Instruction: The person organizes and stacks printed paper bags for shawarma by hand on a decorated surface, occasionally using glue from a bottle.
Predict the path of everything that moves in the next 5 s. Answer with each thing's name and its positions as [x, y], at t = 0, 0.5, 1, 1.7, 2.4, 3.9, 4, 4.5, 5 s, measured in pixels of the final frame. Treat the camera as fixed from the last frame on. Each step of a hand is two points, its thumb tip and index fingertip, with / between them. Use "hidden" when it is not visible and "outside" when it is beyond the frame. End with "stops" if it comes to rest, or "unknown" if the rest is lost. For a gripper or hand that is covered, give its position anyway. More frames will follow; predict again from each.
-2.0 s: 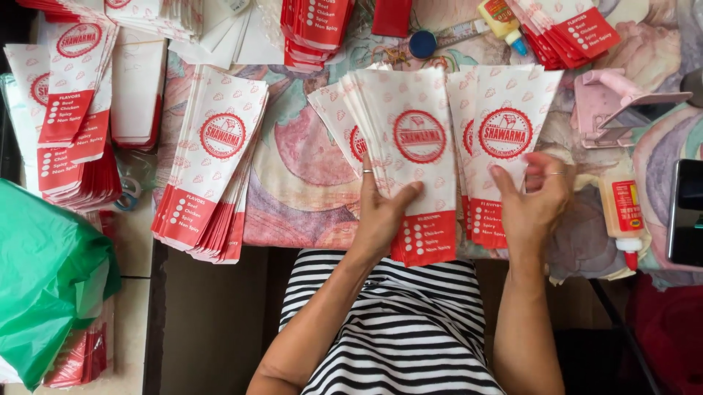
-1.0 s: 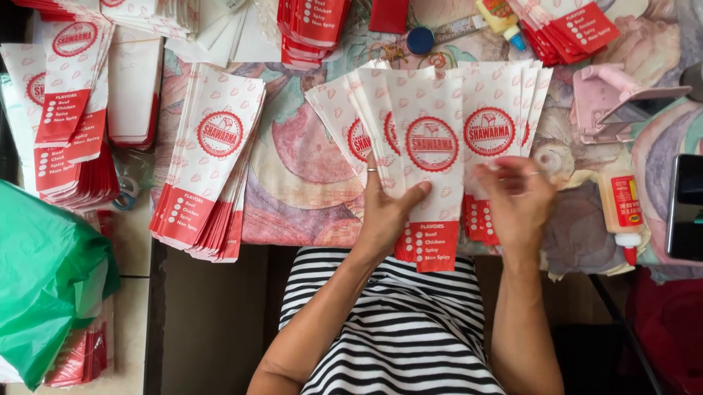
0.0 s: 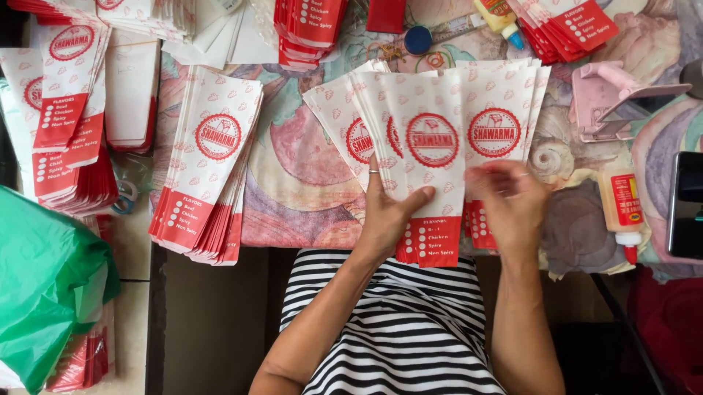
left hand: [435, 190]/[386, 141] [437, 192]/[389, 144] [438, 194]/[391, 145] [419, 181]/[386, 149] [416, 180]/[381, 146] [408, 184]/[385, 152] [421, 188]/[394, 154] [419, 186]/[391, 150] [407, 182]/[384, 151]
right hand: [467, 174]/[491, 167] [458, 175]/[476, 173] [457, 173]/[478, 172] [474, 169]/[494, 164] [489, 169]/[513, 163] [486, 170]/[509, 166] [457, 179]/[468, 176] [470, 171]/[494, 168] [491, 170]/[518, 165]

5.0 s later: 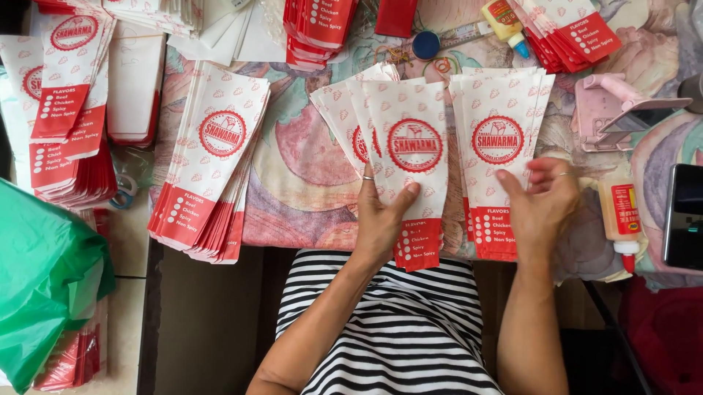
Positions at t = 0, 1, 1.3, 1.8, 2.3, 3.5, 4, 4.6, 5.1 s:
small bunch of shawarma paper bags: [409, 170] [416, 159] [392, 173] [400, 170] [443, 169] [403, 179] hidden hidden hidden
single red and white shawarma bag: hidden hidden hidden hidden hidden hidden [475, 161] [504, 160] [504, 160]
left hand: [416, 183]/[393, 151] [414, 179]/[400, 154] [363, 152]/[345, 136] [361, 156]/[351, 141] [444, 191]/[422, 164] [406, 178]/[393, 165] [407, 180]/[390, 149] [374, 180]/[342, 157] [327, 183]/[297, 152]
right hand: [497, 174]/[525, 170] [452, 195]/[449, 183] [436, 212]/[435, 198] [458, 215]/[465, 199] [462, 197]/[470, 186] [503, 159]/[529, 157] [502, 166]/[511, 162] [413, 170]/[427, 157] [386, 178]/[408, 160]

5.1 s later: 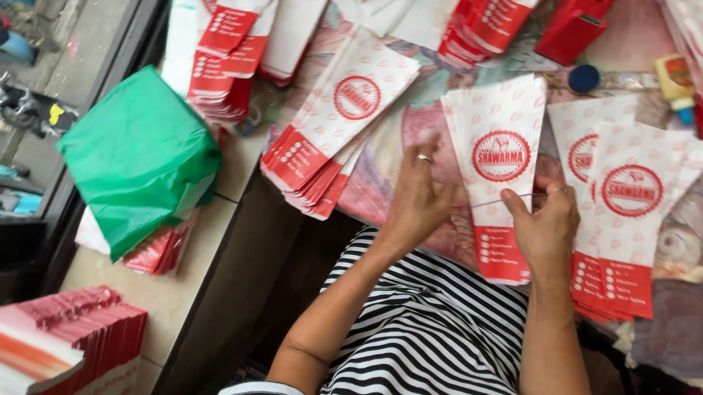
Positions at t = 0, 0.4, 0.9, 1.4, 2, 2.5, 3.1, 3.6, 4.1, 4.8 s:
thick stack of shawarma paper bags: [338, 121] [348, 120] [358, 119] [351, 127] [372, 144] [367, 157] [321, 169] [292, 158] [300, 158] [305, 155]
left hand: [452, 175]/[435, 135] [321, 120]/[303, 117] [342, 144]/[321, 136] [338, 145]/[325, 142] [362, 186]/[369, 150] [386, 189]/[381, 174] [347, 196]/[335, 182] [325, 185]/[315, 173] [333, 182]/[322, 171] [352, 182]/[334, 166]
right hand: [500, 191]/[527, 181] [415, 180]/[429, 149] [356, 121]/[372, 130] [334, 133]/[371, 114] [382, 169]/[398, 122] [389, 185]/[409, 137] [386, 164]/[395, 160] [407, 156]/[421, 151] [410, 155]/[418, 152] [370, 165]/[392, 162]

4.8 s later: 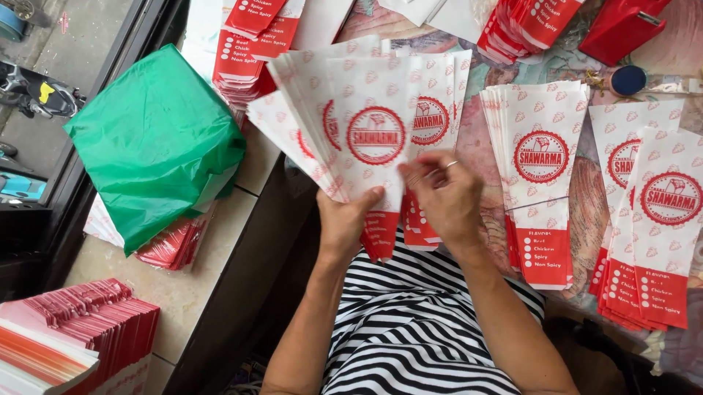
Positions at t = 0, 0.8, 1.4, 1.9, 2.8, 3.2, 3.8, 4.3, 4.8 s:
thick stack of shawarma paper bags: [335, 151] [337, 152] [352, 151] [346, 152] [346, 151] [350, 154] [337, 152] [333, 150] [270, 135]
left hand: [387, 183]/[366, 164] [381, 177]/[357, 161] [400, 178]/[371, 161] [394, 179]/[368, 161] [395, 179]/[371, 161] [402, 180]/[375, 161] [376, 172]/[362, 161] [377, 174]/[359, 161] [336, 172]/[316, 153]
right hand: [404, 164]/[427, 163] [433, 158]/[462, 143] [396, 171]/[418, 175] [410, 166]/[426, 170] [408, 170]/[426, 170] [402, 174]/[423, 173] [435, 163]/[456, 159] [444, 164]/[461, 167] [520, 161]/[539, 155]

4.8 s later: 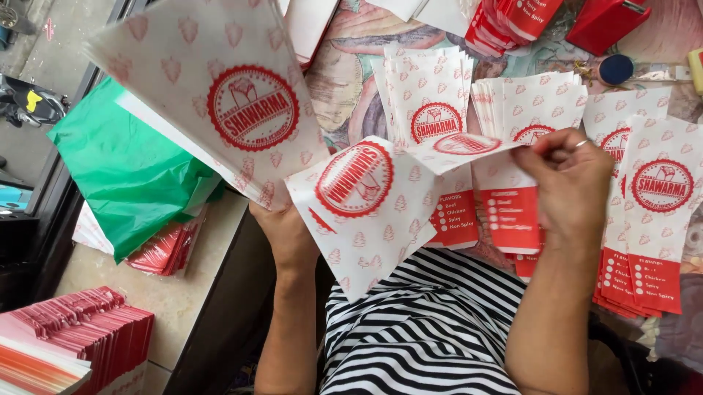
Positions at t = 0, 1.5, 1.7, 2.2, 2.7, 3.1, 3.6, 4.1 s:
thick stack of shawarma paper bags: [258, 137] [328, 147] [325, 148] [327, 149] [340, 150] [351, 150] [349, 150] [328, 155]
left hand: [327, 172]/[306, 154] [391, 178]/[355, 161] [377, 173]/[356, 162] [381, 176]/[360, 162] [395, 184]/[368, 166] [401, 182]/[371, 162] [404, 185]/[372, 164] [383, 179]/[358, 166]
right hand: [511, 155]/[529, 148] [403, 168]/[424, 171] [420, 160]/[439, 163] [421, 165]/[437, 170] [431, 160]/[456, 160] [402, 169]/[421, 168] [409, 168]/[425, 170] [430, 158]/[447, 161]

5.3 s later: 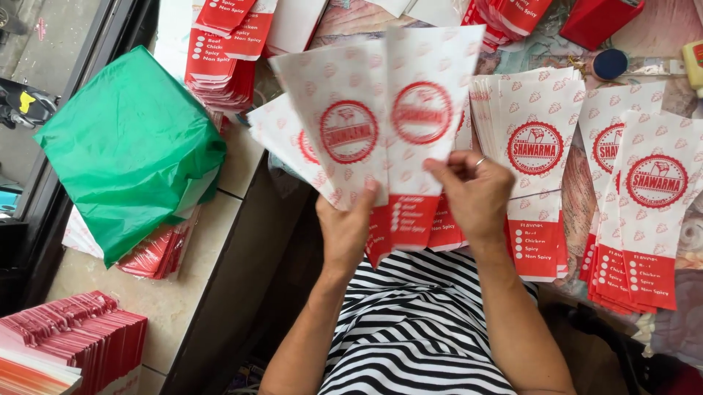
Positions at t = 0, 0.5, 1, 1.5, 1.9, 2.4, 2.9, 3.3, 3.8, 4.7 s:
thick stack of shawarma paper bags: [338, 151] [338, 151] [331, 151] [320, 152] [334, 150] [337, 152] [339, 161] [352, 164] stops
left hand: [390, 178]/[368, 164] [390, 179]/[368, 164] [376, 172]/[359, 160] [364, 170]/[348, 161] [386, 179]/[364, 164] [392, 178]/[369, 164] [395, 177]/[373, 163] [408, 182]/[380, 163] [404, 185]/[380, 167] [401, 182]/[376, 162]
right hand: [422, 163]/[437, 168] [417, 161]/[437, 168] [420, 163]/[439, 163] [430, 159]/[448, 160] [413, 166]/[430, 171] [413, 166]/[430, 168] [416, 162]/[432, 166] [398, 171]/[415, 176] [406, 166]/[422, 169] [427, 154]/[431, 159]

